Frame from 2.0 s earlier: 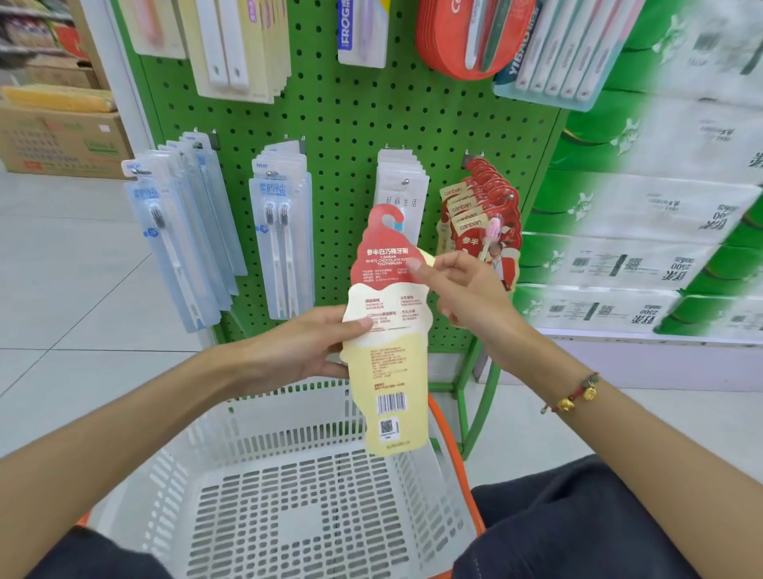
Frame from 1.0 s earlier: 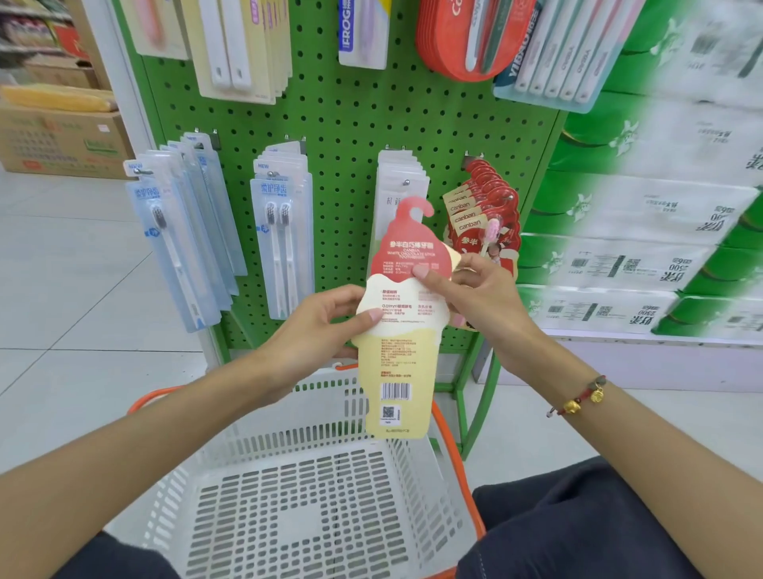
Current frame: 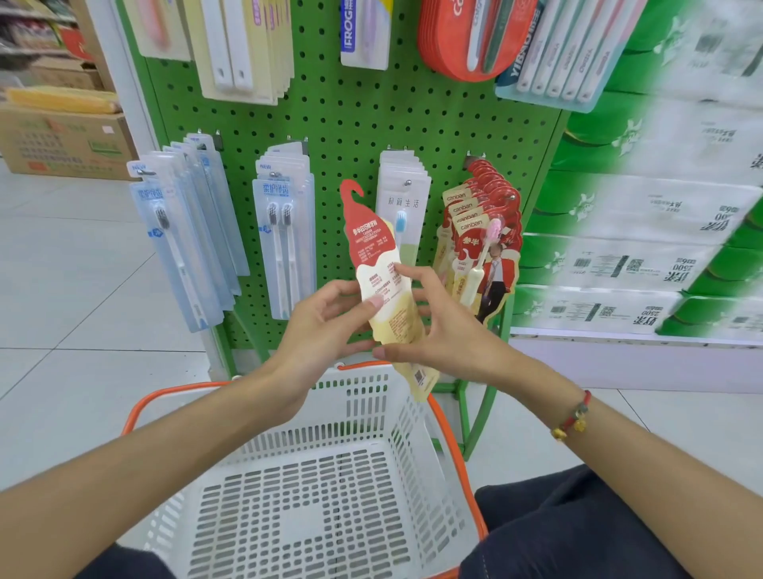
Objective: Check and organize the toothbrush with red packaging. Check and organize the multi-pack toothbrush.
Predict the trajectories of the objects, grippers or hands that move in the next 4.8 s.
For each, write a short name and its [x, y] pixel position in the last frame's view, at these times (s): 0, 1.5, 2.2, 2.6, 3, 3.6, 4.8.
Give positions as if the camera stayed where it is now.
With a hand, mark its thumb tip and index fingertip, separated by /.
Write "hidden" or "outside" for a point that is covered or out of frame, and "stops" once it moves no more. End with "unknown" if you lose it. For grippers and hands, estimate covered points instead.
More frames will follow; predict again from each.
red and yellow toothbrush pack: [386, 289] [607, 252] [513, 207] [499, 211] hidden hidden hidden
teal five-toothbrush pack: [572, 36] [572, 36] [572, 36] [572, 36] [572, 36] outside outside
left hand: [376, 290]/[381, 284] [477, 181]/[494, 161] [478, 164]/[480, 163] [479, 161]/[481, 161] [473, 141]/[488, 132] outside outside
right hand: [373, 349]/[392, 265] [617, 177]/[620, 146] [504, 171]/[497, 150] [489, 186]/[483, 167] [527, 180]/[517, 168] outside outside

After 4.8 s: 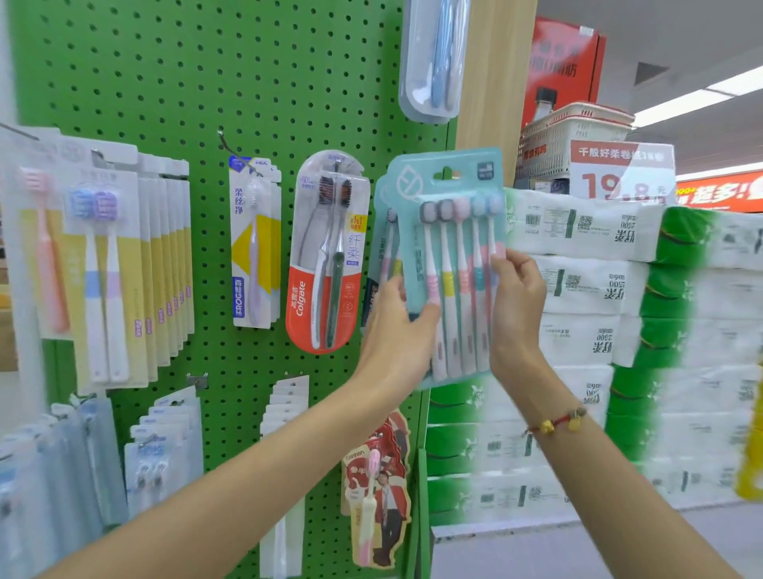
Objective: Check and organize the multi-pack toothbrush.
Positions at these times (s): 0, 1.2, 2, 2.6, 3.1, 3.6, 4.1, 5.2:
teal five-toothbrush pack: [453, 269] [328, 547] [276, 472] [269, 534] [274, 545] [218, 491] [245, 485] [382, 364]
left hand: [430, 295]/[425, 271] outside/[311, 547] [240, 524]/[216, 513] [206, 526]/[258, 522] [213, 529]/[266, 534] [153, 487]/[213, 472] [165, 516]/[254, 473] [349, 383]/[359, 380]
right hand: [494, 258]/[490, 254] [342, 508]/[347, 488] outside/[279, 500] [255, 529]/[316, 447] [270, 517]/[301, 462] outside/[239, 502] outside/[248, 502] [424, 395]/[416, 370]

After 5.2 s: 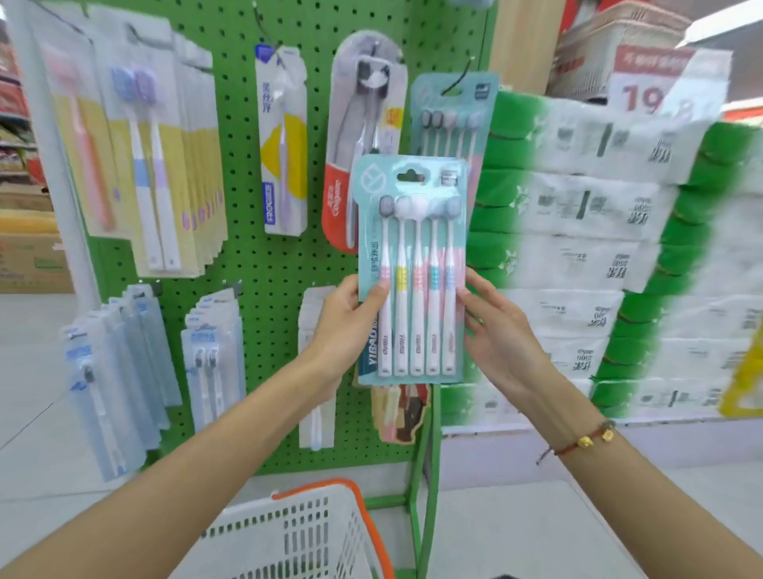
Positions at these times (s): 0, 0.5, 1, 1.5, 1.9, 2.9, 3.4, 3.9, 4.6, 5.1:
teal five-toothbrush pack: [410, 270] [391, 206] [388, 211] [373, 197] [460, 151] [435, 169] [442, 178] stops
teal five-toothbrush pack: [453, 125] [462, 161] [473, 159] [514, 137] [573, 170] [522, 222] [489, 255] [354, 378] [311, 428] [280, 395]
left hand: [386, 275]/[393, 276] [367, 210]/[370, 205] [360, 213]/[365, 213] [346, 201]/[354, 203] [437, 137]/[428, 134] [423, 168]/[402, 190] [435, 204]/[428, 223] [344, 364]/[358, 348] [311, 407]/[329, 392] [270, 385]/[284, 366]
right hand: [454, 290]/[447, 269] [456, 142]/[471, 159] [493, 147]/[507, 111] [539, 121]/[561, 81] [588, 154]/[605, 112] [536, 203]/[553, 163] [516, 235]/[534, 194] [366, 322]/[416, 299] [321, 376]/[306, 347] [331, 386]/[351, 328]

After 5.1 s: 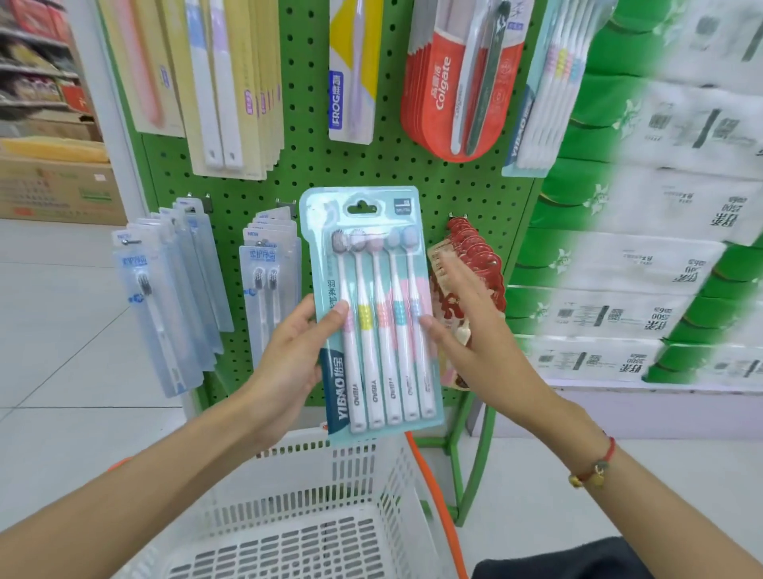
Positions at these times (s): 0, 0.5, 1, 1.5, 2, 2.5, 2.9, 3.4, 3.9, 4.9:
teal five-toothbrush pack: [374, 314] [385, 301] [388, 263] [393, 325] [392, 318] [349, 285] [394, 297] [508, 272] [575, 118] [535, 99]
left hand: [348, 307]/[362, 289] [350, 305]/[329, 274] [404, 292]/[402, 247] [370, 300]/[401, 288] [364, 295]/[402, 286] [316, 256]/[355, 248] [374, 279]/[420, 269] [506, 200]/[487, 177] [620, 17]/[574, 22] [566, 37]/[520, 29]
right hand: [418, 315]/[437, 252] [417, 351]/[412, 302] [380, 351]/[392, 271] [392, 329]/[387, 270] [418, 298]/[413, 245] [394, 380]/[364, 347] [405, 331]/[410, 269] [589, 228]/[539, 226] [704, 19]/outside [624, 27]/[647, 6]

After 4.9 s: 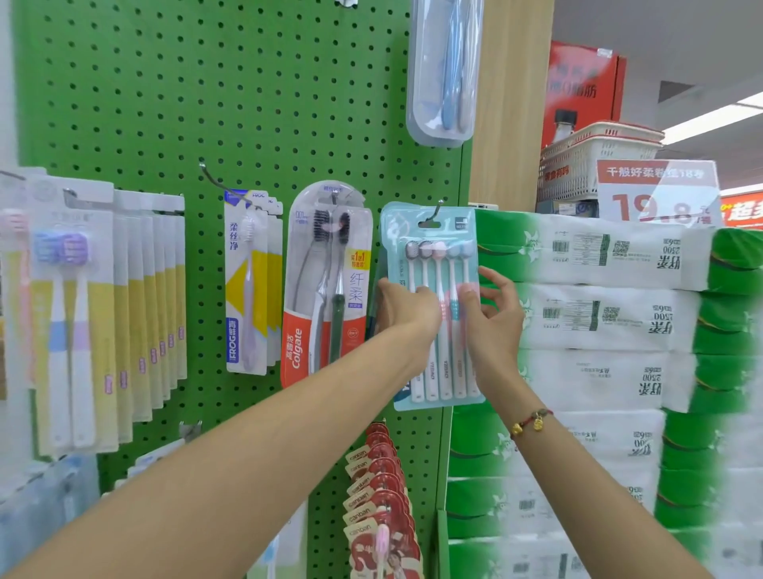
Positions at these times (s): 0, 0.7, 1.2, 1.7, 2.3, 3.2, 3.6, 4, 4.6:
teal five-toothbrush pack: [434, 306] [449, 299] stops
red Colgate twin toothbrush pack: [327, 284] [327, 284] [341, 284] [314, 305] [259, 516] outside outside outside outside
left hand: [419, 292]/[388, 278] [279, 278]/[254, 231] [304, 281]/[284, 253] [278, 302]/[281, 280] [213, 511]/[225, 504] outside outside outside outside
right hand: [466, 282]/[478, 267] [361, 295]/[377, 267] [344, 290]/[372, 262] [324, 316]/[339, 289] [269, 503]/[265, 499] outside outside outside outside

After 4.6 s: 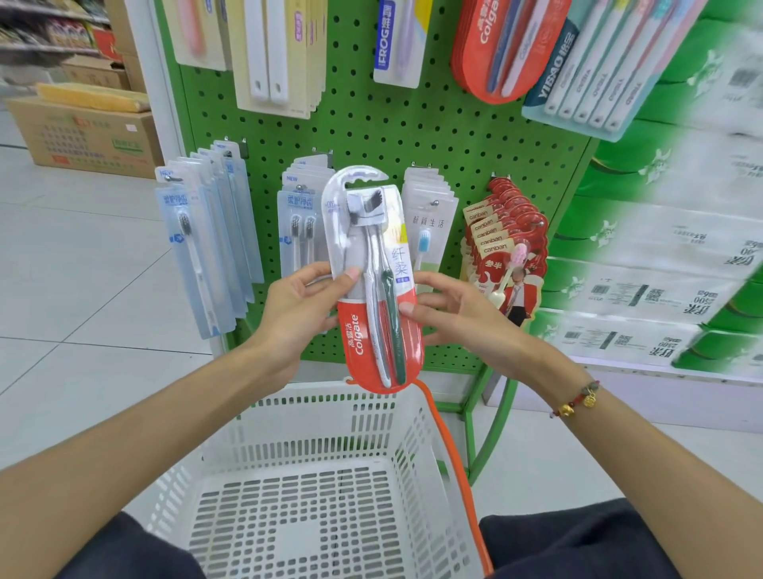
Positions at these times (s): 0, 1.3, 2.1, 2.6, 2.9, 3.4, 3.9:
red Colgate twin toothbrush pack: [372, 282] [398, 316] [389, 291] [354, 249] [368, 248] [430, 177] [489, 3]
left hand: [356, 267]/[342, 264] [380, 283]/[408, 302] [373, 285]/[387, 278] [341, 254]/[349, 240] [364, 261]/[370, 254] [401, 138]/[409, 138] outside
right hand: [400, 308]/[389, 285] [420, 245]/[425, 255] [393, 287]/[414, 283] [386, 309]/[402, 239] [351, 335]/[386, 245] [469, 200]/[418, 176] outside

